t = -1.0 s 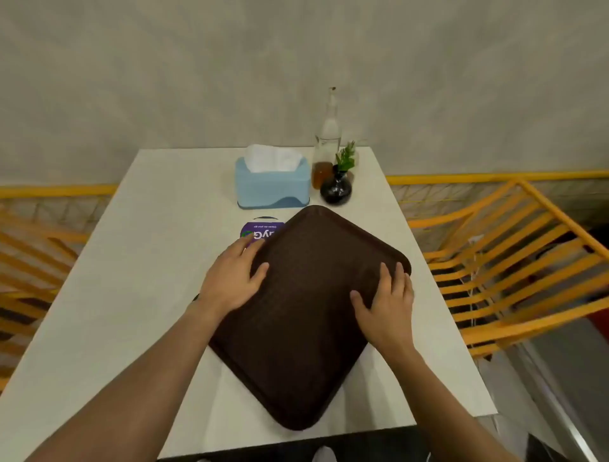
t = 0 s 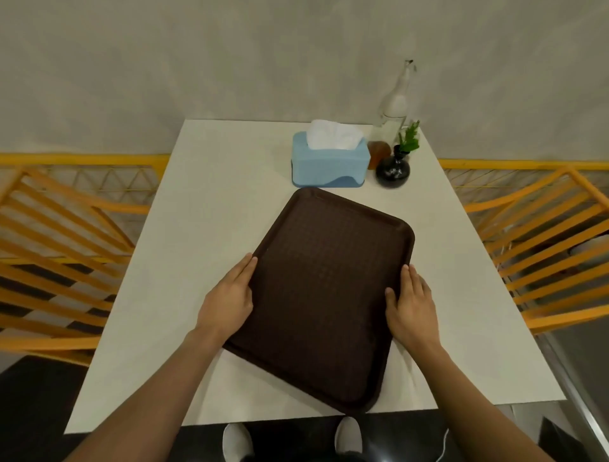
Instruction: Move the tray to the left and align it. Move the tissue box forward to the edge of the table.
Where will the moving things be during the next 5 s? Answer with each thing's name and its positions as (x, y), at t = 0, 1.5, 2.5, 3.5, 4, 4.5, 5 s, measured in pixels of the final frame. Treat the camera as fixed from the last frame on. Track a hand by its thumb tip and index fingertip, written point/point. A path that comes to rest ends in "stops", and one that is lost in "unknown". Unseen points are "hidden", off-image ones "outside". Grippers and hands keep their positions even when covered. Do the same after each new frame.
dark brown plastic tray: (322, 293) (228, 264) (225, 279) (221, 279) (212, 247) stops
left hand: (245, 286)/(252, 256) (147, 271)/(145, 245) (138, 294)/(135, 265) (145, 292)/(138, 262) (225, 211)/(209, 181) (328, 170)/(292, 140) (330, 171)/(305, 145)
right hand: (391, 288)/(407, 267) (275, 260)/(294, 235) (287, 283)/(294, 259) (278, 282)/(297, 256) (327, 215)/(346, 197) (345, 164)/(373, 145) (343, 173)/(366, 153)

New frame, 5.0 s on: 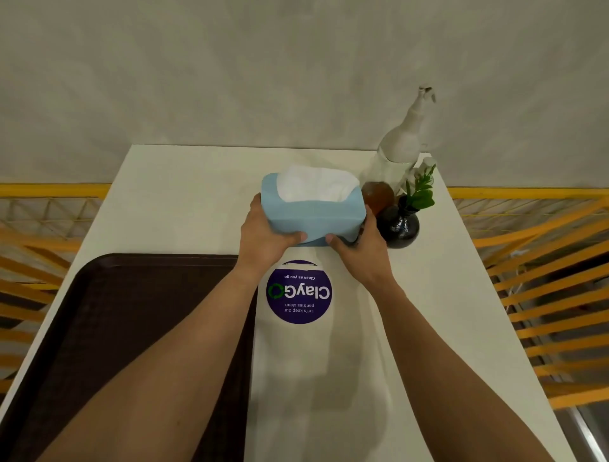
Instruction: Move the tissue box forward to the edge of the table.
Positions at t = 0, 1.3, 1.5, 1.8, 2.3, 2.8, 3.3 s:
light blue tissue box: (313, 207) (158, 188) (145, 182) (153, 178) (161, 170) (165, 153) (168, 143)
left hand: (309, 234)/(275, 195) (125, 218)/(94, 174) (106, 209)/(78, 167) (119, 201)/(96, 163) (132, 192)/(109, 155) (137, 172)/(123, 152) (138, 170)/(125, 153)
right hand: (328, 234)/(360, 203) (168, 216)/(204, 189) (152, 209)/(189, 182) (157, 201)/(192, 177) (161, 191)/(194, 165) (169, 170)/(199, 149) (169, 160)/(200, 139)

